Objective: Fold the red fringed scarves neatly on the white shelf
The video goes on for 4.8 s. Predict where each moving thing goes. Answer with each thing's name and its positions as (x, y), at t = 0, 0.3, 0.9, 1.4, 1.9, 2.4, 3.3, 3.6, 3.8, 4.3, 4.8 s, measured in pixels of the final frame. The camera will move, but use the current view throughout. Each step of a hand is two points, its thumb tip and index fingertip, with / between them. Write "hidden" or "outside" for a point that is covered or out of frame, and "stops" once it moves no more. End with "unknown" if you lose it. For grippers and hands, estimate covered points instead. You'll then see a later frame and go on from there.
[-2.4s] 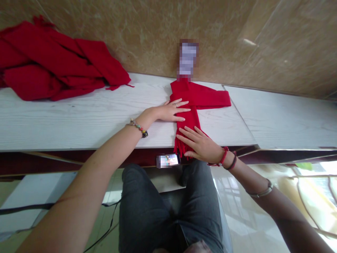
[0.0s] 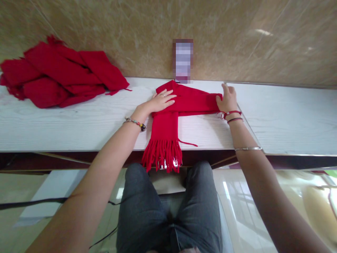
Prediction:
right hand: (216, 95)/(219, 84) (201, 102)/(198, 95) (199, 103)/(195, 93) (208, 101)/(207, 94) (197, 101)/(199, 94) (201, 93)/(204, 96) (211, 89)/(209, 88) (200, 96)/(199, 95) (204, 94)/(202, 93) (208, 93)/(207, 93) (192, 101)/(189, 94)

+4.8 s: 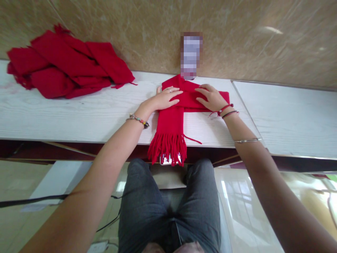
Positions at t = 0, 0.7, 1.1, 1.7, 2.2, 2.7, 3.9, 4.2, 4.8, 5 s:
red fringed scarf: (180, 107) (181, 107) (184, 107) (184, 107) (184, 107) (183, 108) (184, 108) (184, 109) (191, 109) (200, 109)
left hand: (179, 100)/(183, 92) (181, 111)/(186, 95) (181, 110)/(186, 95) (180, 103)/(183, 95) (181, 104)/(183, 95) (181, 108)/(188, 102) (169, 109)/(187, 98) (166, 111)/(187, 101) (171, 117)/(188, 108) (177, 103)/(188, 97)
right hand: (198, 98)/(195, 90) (212, 95)/(215, 82) (221, 95)/(222, 86) (197, 100)/(194, 94) (202, 99)/(199, 90) (194, 109)/(188, 102) (206, 104)/(199, 100) (231, 107)/(223, 97) (234, 108)/(226, 96) (239, 107)/(233, 94)

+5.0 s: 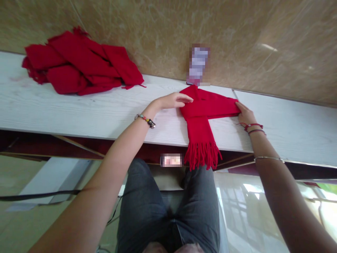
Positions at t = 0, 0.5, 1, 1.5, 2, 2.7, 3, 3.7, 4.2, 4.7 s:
red fringed scarf: (202, 114) (203, 115) (201, 117) (200, 119) (199, 118) stops
left hand: (184, 106)/(194, 101) (187, 108)/(192, 101) (188, 102)/(188, 107) (183, 103)/(185, 96) (179, 96)/(182, 90) (179, 97)/(181, 93) (178, 99)/(179, 86) (181, 100)/(180, 85) (183, 102)/(181, 85) (184, 103)/(176, 84)
right hand: (239, 114)/(234, 102) (211, 104)/(207, 97) (200, 113)/(195, 106) (216, 107)/(218, 101) (206, 108)/(200, 107) (192, 99)/(191, 100) (193, 99)/(191, 96) (191, 97)/(189, 92) (188, 102)/(187, 93) (192, 102)/(188, 93)

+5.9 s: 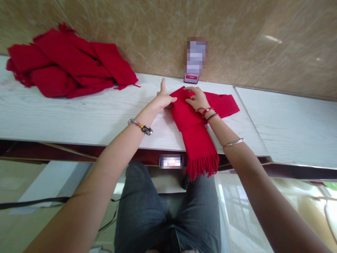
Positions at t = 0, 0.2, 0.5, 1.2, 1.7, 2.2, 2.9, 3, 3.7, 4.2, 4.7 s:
left hand: (178, 99)/(165, 78) (178, 100)/(168, 77) (178, 100)/(167, 76) (186, 106)/(187, 98) (188, 107)/(191, 102) (188, 106)/(190, 100) (187, 107)/(190, 102) (188, 107)/(191, 101) (191, 114)/(195, 105) (191, 120)/(194, 106) (188, 111)/(190, 103)
right hand: (188, 101)/(182, 90) (186, 102)/(181, 93) (194, 96)/(191, 90) (201, 128)/(205, 117) (206, 133)/(200, 126) (206, 147)/(203, 135) (210, 141)/(204, 140) (205, 136)/(201, 134) (204, 136)/(204, 118) (186, 142)/(186, 125) (188, 138)/(185, 125)

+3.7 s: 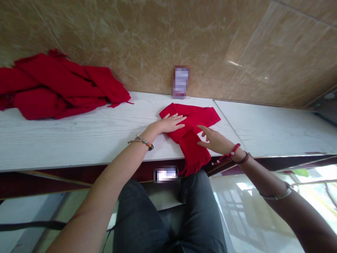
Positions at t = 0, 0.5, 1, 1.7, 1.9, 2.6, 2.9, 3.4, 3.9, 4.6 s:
left hand: (184, 125)/(186, 117) (184, 130)/(185, 117) (180, 122)/(181, 115) (174, 112)/(171, 102) (187, 125)/(188, 116) (184, 132)/(189, 126) (185, 129)/(190, 125) (188, 139)/(193, 128) (190, 135)/(194, 130) (188, 132)/(194, 128)
right hand: (198, 142)/(195, 127) (183, 149)/(181, 134) (185, 146)/(179, 134) (197, 121)/(196, 113) (196, 129)/(191, 124) (194, 131)/(191, 125) (194, 129)/(188, 124) (201, 127)/(193, 124) (202, 128)/(195, 123) (210, 114)/(209, 106)

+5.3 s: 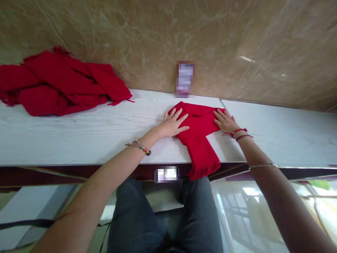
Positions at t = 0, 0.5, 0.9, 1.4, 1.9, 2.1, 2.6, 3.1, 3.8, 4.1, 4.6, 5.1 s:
red fringed scarf: (196, 129) (218, 127) (226, 121) (238, 119) (241, 120) (243, 117) (243, 117) (244, 115) stops
left hand: (188, 129)/(187, 116) (207, 123)/(204, 113) (213, 115)/(210, 107) (225, 114)/(226, 107) (224, 111)/(228, 105) (223, 110)/(227, 103) (216, 116)/(215, 109) (237, 126)/(241, 123) (237, 125)/(243, 119) (236, 125)/(241, 119) stops
right hand: (214, 121)/(211, 112) (226, 114)/(226, 108) (231, 112)/(230, 108) (247, 112)/(243, 110) (247, 111)/(244, 108) unknown

